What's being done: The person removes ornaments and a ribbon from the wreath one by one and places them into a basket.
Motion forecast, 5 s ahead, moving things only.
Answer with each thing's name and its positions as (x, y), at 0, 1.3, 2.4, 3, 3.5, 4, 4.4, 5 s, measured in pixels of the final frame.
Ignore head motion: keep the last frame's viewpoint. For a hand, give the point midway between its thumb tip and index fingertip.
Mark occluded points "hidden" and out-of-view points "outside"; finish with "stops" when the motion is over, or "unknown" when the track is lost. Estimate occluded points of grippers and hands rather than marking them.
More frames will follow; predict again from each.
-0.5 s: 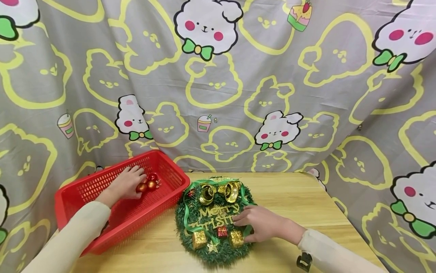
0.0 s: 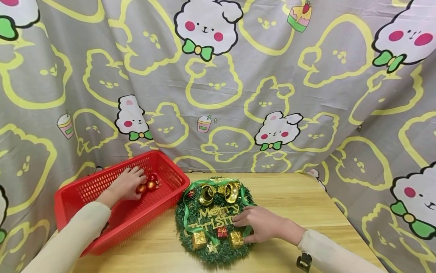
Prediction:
green satin ribbon: (203, 183) (203, 183) (203, 183) (203, 183) (203, 183) (202, 182) (211, 174) (206, 163)
left hand: (142, 190) (152, 175) (202, 167) (202, 179) (199, 183) (196, 181) (205, 175) (201, 165)

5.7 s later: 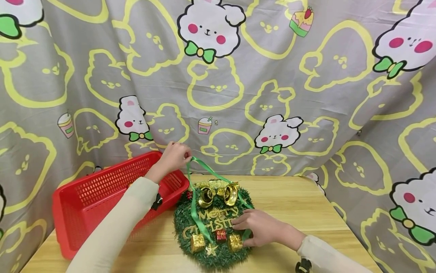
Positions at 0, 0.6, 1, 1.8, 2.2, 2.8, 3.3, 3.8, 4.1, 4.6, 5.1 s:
green satin ribbon: (194, 159) (185, 155) (176, 156) (178, 151) (191, 141) (180, 136) (175, 131) (180, 131) (208, 137) (243, 126) (249, 133)
left hand: (190, 160) (178, 155) (167, 156) (170, 151) (183, 140) (173, 134) (167, 129) (174, 129) (201, 128) (238, 118) (250, 124)

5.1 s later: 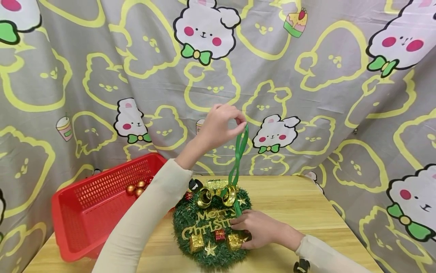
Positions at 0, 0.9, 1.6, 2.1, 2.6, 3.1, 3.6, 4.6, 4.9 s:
green satin ribbon: (245, 133) (273, 176) (240, 149) (200, 136) (181, 130) (169, 129) (155, 119) (136, 101) (132, 95)
left hand: (246, 124) (282, 168) (237, 144) (194, 133) (174, 127) (162, 126) (145, 112) (126, 92) (121, 86)

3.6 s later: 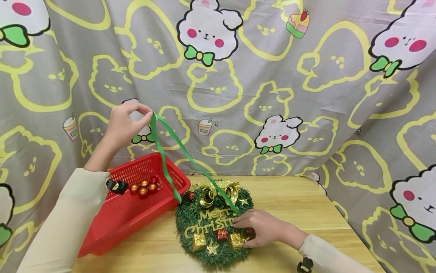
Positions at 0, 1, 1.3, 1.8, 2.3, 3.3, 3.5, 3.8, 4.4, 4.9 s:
green satin ribbon: (159, 119) (140, 102) (136, 96) (123, 91) (99, 96) (127, 99) (130, 102) (135, 120) (140, 143) (148, 160)
left hand: (149, 113) (131, 93) (126, 88) (111, 83) (85, 82) (118, 88) (123, 92) (128, 108) (136, 141) (144, 157)

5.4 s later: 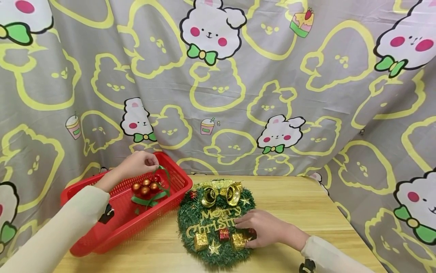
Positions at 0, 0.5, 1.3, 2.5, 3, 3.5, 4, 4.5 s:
green satin ribbon: (164, 177) (157, 194) stops
left hand: (156, 170) (154, 177) (148, 180) (151, 185) (151, 184) (161, 174) (195, 173) (209, 181)
right hand: (240, 239) (240, 239) (239, 239) (239, 238) (240, 238) (238, 226) (225, 185) (222, 181)

